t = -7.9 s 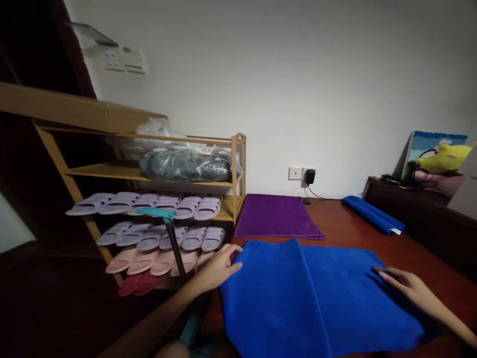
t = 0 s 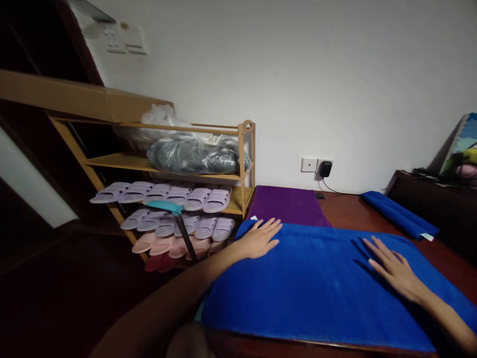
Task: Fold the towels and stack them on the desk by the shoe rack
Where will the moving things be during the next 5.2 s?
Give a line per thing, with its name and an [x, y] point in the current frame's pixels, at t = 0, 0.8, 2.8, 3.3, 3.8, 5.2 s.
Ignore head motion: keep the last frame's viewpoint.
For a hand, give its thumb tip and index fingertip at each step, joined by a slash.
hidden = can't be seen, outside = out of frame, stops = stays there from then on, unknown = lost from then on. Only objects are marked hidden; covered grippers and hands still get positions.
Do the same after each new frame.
blue towel: [328, 278] [332, 278] [340, 281] [343, 278] [341, 280] [335, 279]
left hand: [278, 243]/[284, 227] [290, 261]/[296, 240] unknown
right hand: [374, 263]/[368, 242] [349, 336]/[334, 288] [391, 247]/[393, 240] [350, 228]/[340, 219] [326, 225]/[319, 217] outside/[365, 339]

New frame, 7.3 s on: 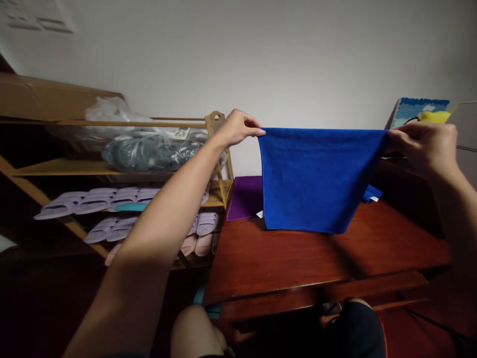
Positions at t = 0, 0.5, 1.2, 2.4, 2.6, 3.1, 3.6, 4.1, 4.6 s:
blue towel: [313, 177] [299, 174] [288, 204] [278, 245] [277, 244] [274, 248] [276, 244] stops
left hand: [264, 135]/[262, 132] [246, 132]/[243, 132] [203, 140]/[193, 154] [242, 193]/[237, 200] [241, 195]/[238, 200] [269, 212]/[265, 203] [260, 212]/[254, 202] [255, 250]/[257, 230] [249, 286]/[261, 261]
right hand: [388, 132]/[390, 133] [367, 131]/[368, 134] [392, 146]/[387, 144] [300, 190]/[300, 195] [298, 191]/[300, 195] [268, 212]/[269, 202] [281, 206]/[285, 196] [308, 268]/[297, 244] [329, 286]/[316, 271]

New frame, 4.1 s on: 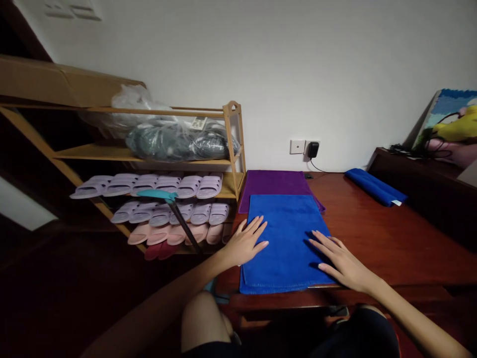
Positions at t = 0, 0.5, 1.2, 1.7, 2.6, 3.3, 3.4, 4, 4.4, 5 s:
blue towel: [287, 239] [289, 239] [290, 239] [288, 241] [293, 264] [294, 268] [297, 269] [296, 270] [297, 275] [310, 279]
purple towel: [278, 185] [278, 185] [278, 185] [278, 185] [284, 208] [285, 214] stops
left hand: [268, 245]/[269, 225] [261, 281]/[274, 257] [240, 294]/[263, 281] [260, 201]/[260, 193] [267, 245]/[266, 227] [254, 229]/[251, 228] [253, 228]/[249, 227] [255, 227]/[252, 229] [253, 240]/[250, 244] [230, 254]/[230, 258]
right hand: [322, 270]/[311, 243] [343, 290]/[330, 274] [333, 307]/[332, 287] [311, 204]/[307, 198] [318, 245]/[315, 226] [329, 227]/[331, 229] [335, 226]/[336, 225] [326, 225]/[328, 230] [334, 238]/[334, 243] [391, 252]/[388, 247]

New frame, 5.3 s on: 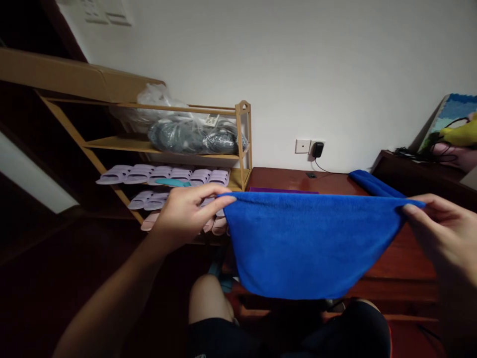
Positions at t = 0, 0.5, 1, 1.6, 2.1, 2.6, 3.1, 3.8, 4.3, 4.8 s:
blue towel: [307, 244] [306, 230] [309, 218] [290, 232] [286, 237] [285, 233] [286, 231] [289, 219] [284, 228] [286, 221]
left hand: [233, 196]/[232, 201] [231, 176]/[234, 181] [219, 140]/[220, 154] [254, 167]/[247, 176] [258, 187]/[255, 189] [261, 187]/[258, 188] [260, 178]/[255, 181] [261, 161]/[258, 166] [260, 185]/[260, 182] [270, 195]/[268, 188]
right hand: [400, 208]/[402, 207] [412, 189]/[409, 190] [442, 160]/[434, 162] [331, 171]/[334, 183] [309, 191]/[311, 196] [306, 191]/[308, 192] [316, 182]/[318, 187] [322, 169]/[324, 176] [307, 190]/[310, 189] [300, 194]/[303, 189]

